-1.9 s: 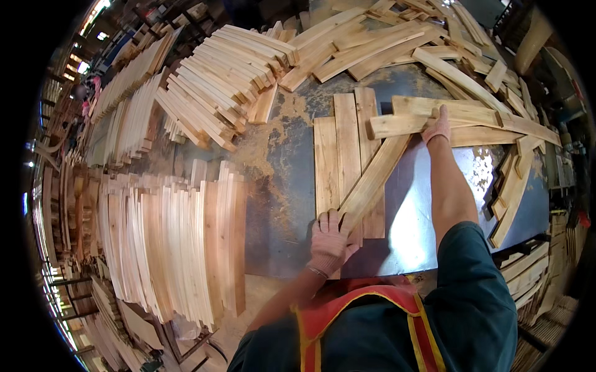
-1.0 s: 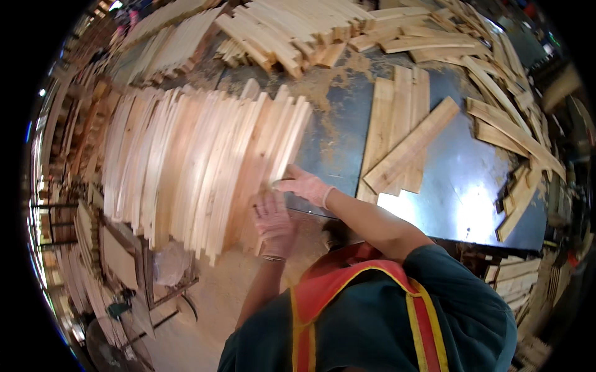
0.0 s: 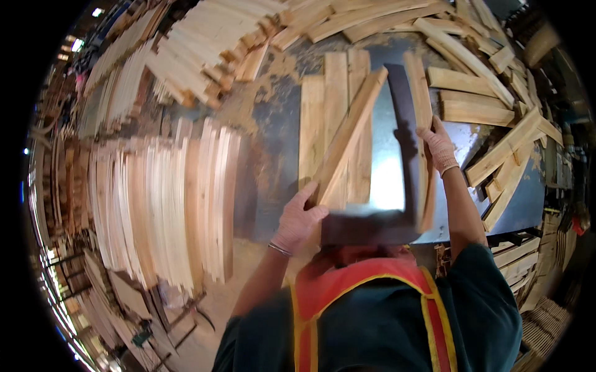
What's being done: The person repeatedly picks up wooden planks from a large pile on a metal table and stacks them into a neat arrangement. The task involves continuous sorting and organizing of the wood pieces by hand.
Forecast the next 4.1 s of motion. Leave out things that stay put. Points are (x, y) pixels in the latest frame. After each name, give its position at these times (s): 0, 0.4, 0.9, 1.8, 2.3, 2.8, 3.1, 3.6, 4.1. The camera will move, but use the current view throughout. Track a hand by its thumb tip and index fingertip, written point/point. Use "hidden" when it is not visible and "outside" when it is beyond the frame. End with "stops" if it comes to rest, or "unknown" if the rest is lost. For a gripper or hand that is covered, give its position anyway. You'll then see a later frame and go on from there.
wooden plank: (352, 135) (258, 187) (235, 206) hidden hidden hidden hidden hidden hidden
wooden plank: (422, 139) (263, 188) (243, 205) hidden hidden hidden hidden hidden hidden
wooden plank: (311, 135) (311, 135) (311, 135) (217, 171) (241, 202) hidden hidden hidden hidden
wooden plank: (335, 112) (335, 112) (335, 112) (335, 112) (335, 112) (326, 113) (300, 122) (256, 180) (251, 194)
wooden plank: (360, 139) (360, 139) (360, 128) (260, 162) (340, 133) (247, 189) hidden hidden hidden
wooden plank: hidden hidden hidden hidden (486, 100) (410, 94) (363, 94) (265, 180) (261, 196)
wooden plank: (503, 149) (503, 149) (503, 149) (503, 149) (503, 149) (503, 149) (503, 149) (503, 149) (443, 143)
left hand: (324, 209)/(314, 182) (270, 248)/(256, 231) (322, 243)/(297, 214) (248, 268)/(240, 232) (318, 242)/(297, 204) (340, 197)/(318, 168) (315, 196)/(305, 173) (289, 255)/(268, 233) (324, 234)/(308, 205)
right hand: (416, 131)/(423, 116) (266, 192)/(272, 194) (360, 145)/(379, 127) (258, 230)/(260, 207) (309, 190)/(314, 174) (434, 109)/(436, 76) (405, 147)/(401, 123) (267, 234)/(276, 214) (446, 170)/(454, 167)

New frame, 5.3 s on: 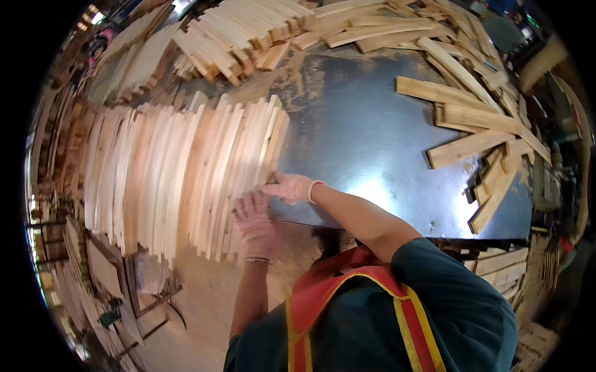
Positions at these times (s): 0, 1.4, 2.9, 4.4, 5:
wooden plank: (272, 163) (255, 201) hidden hidden hidden
wooden plank: (470, 147) (345, 175) (290, 182) hidden hidden
wooden plank: (480, 118) (441, 123) (415, 164) (293, 188) (328, 172)
wooden plank: hidden (523, 120) (515, 112) (483, 109) (456, 166)
left hand: (272, 218)/(253, 194) (309, 235)/(291, 217) (372, 196)/(369, 162) (301, 231)/(286, 204) (418, 206)/(422, 170)
right hand: (272, 201)/(272, 180) (434, 138)/(426, 108) (460, 113)/(463, 90) (434, 129)/(435, 108) (447, 145)/(446, 126)

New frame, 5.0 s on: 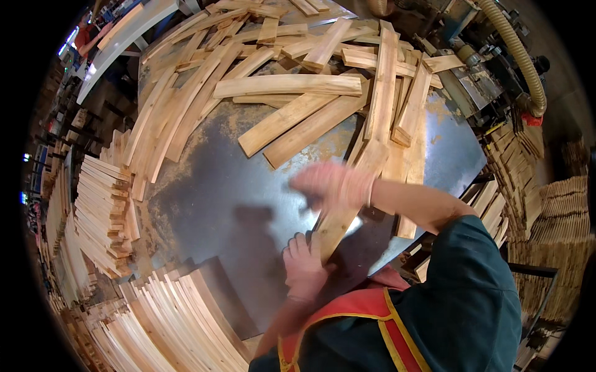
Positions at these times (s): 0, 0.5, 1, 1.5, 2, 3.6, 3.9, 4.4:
wooden plank: (343, 209) (277, 266) (241, 316) (215, 323) hidden hidden hidden hidden
wooden plank: hidden (282, 219) (261, 272) (261, 272) (239, 268) (393, 263) (494, 257) (470, 277)
wooden plank: (383, 86) (361, 139) (254, 290) (221, 317) (227, 322) hidden hidden hidden
wooden plank: hidden hidden (391, 143) (337, 166) (272, 197) (408, 263) (498, 260) (476, 283)
wooden plank: hidden hidden hidden hidden hidden (330, 251) (303, 210) (316, 265)
left hand: (329, 267)/(309, 234) (290, 325)/(276, 299) (263, 337)/(255, 321) (242, 323)/(219, 317) (267, 306)/(254, 290) (335, 215)/(340, 189) (305, 218)/(285, 186) (320, 247)/(318, 235)
right hand: (316, 199)/(303, 175) (363, 163)/(356, 142) (282, 322)/(271, 305) (322, 192)/(314, 164) (308, 187)/(294, 162) (394, 297)/(383, 272) (494, 257)/(493, 251) (478, 246)/(483, 243)

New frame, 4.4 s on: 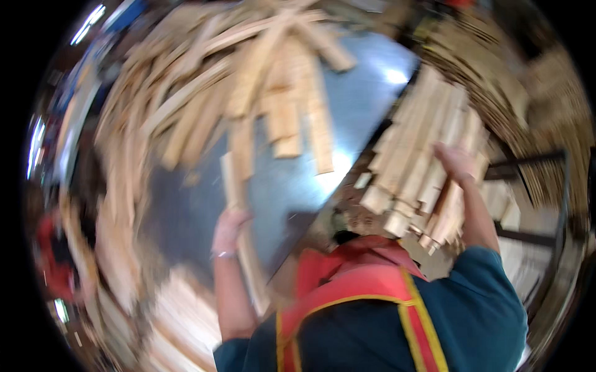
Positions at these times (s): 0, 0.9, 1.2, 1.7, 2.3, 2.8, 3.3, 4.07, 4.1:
wooden plank: (242, 231) (197, 292) (201, 300) (201, 300) hidden hidden hidden hidden hidden
wooden plank: (242, 139) (255, 167) (231, 236) (210, 267) (203, 292) (202, 295) hidden hidden hidden
wooden plank: (256, 65) (256, 65) (256, 65) (209, 165) (196, 292) (200, 290) (200, 290) hidden hidden
wooden plank: hidden hidden hidden hidden (213, 95) (222, 125) (214, 211) (180, 301) (177, 299)
wooden plank: hidden hidden hidden (236, 117) (236, 117) (236, 117) (240, 124) (211, 270) (209, 269)
left hand: (247, 214)/(247, 204) (216, 276)/(192, 267) (259, 254)/(225, 240) (228, 283)/(205, 273) (248, 303)/(222, 301) (251, 278)/(217, 268) (267, 262)/(239, 249) (247, 294)/(221, 294) (245, 295)/(219, 295)
right hand: (438, 147)/(448, 141) (248, 148)/(261, 137) (238, 194)/(235, 187) (237, 157)/(226, 143) (223, 294)/(221, 283) (248, 141)/(229, 140) (240, 129)/(220, 127) (222, 281)/(216, 272) (216, 273)/(211, 265)

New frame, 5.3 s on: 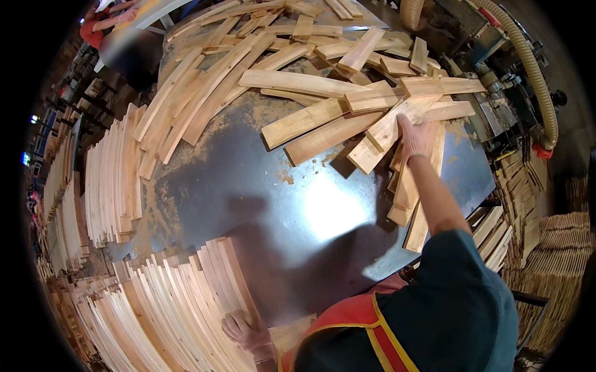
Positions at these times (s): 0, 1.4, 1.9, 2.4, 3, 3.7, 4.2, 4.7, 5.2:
bundle of wooden planks: hidden (269, 290) (262, 270) (268, 309) (251, 319) (251, 299) (218, 289) (103, 220) (95, 193)
left hand: (254, 316)/(236, 312) (259, 335)/(247, 328) (254, 285)/(222, 278) (232, 320)/(192, 310) (206, 359)/(195, 360) (246, 351)/(233, 338) (229, 349)/(197, 330) (102, 262)/(98, 249) (98, 235)/(87, 228)
right hand: (401, 111)/(407, 112) (277, 274)/(282, 247) (273, 251)/(271, 230) (288, 289)/(266, 284) (271, 328)/(267, 308) (277, 273)/(283, 252) (261, 267)/(263, 252) (110, 179)/(116, 170) (151, 170)/(158, 151)

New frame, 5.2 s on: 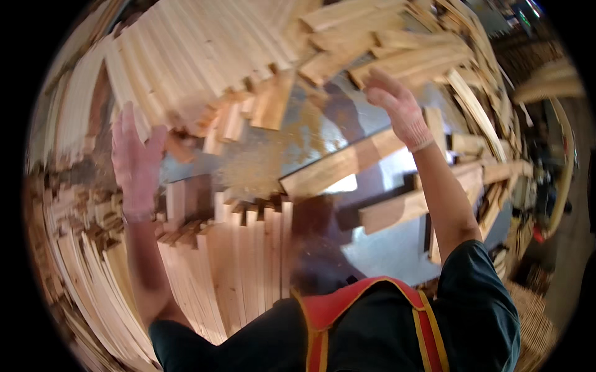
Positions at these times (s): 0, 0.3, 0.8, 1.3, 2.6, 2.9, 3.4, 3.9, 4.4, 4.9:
wooden plank: (345, 163) (379, 147) (384, 175) (346, 252) (289, 286) hidden hidden hidden hidden hidden
wooden plank: (419, 200) (396, 222) (403, 230) (375, 255) (299, 283) hidden hidden hidden hidden hidden
wooden plank: hidden (454, 178) (454, 178) (454, 178) (424, 210) (382, 226) (291, 295) (323, 296) (323, 296) hidden
wooden plank: hidden (490, 185) (490, 185) (490, 185) (467, 202) (443, 237) (316, 299) hidden hidden hidden
wooden plank: hidden (383, 238) (383, 238) (383, 238) (383, 238) (383, 238) (383, 238) (383, 238) (359, 219) (315, 259)
wooden plank: hidden hidden hidden hidden (492, 200) (492, 200) (492, 200) (504, 136) (430, 149) (430, 149)
wooden plank: hidden hidden hidden hidden hidden (466, 259) (466, 259) (466, 259) (451, 272) (370, 321)
left hand: (159, 126)/(135, 106) (314, 187)/(314, 148) (324, 236)/(309, 195) (343, 299)/(339, 283) (372, 247)/(369, 217) (333, 286)/(311, 269) (292, 332)/(289, 318) (376, 292)/(368, 268) (356, 277)/(341, 261) (328, 315)/(311, 303)
right hand: (373, 91)/(372, 71) (423, 210)/(432, 187) (420, 227)/(421, 202) (366, 290)/(359, 262) (449, 216)/(457, 206) (422, 249)/(422, 230) (305, 314)/(294, 294) (519, 168)/(507, 158) (426, 221)/(434, 202) (331, 258)/(326, 238)

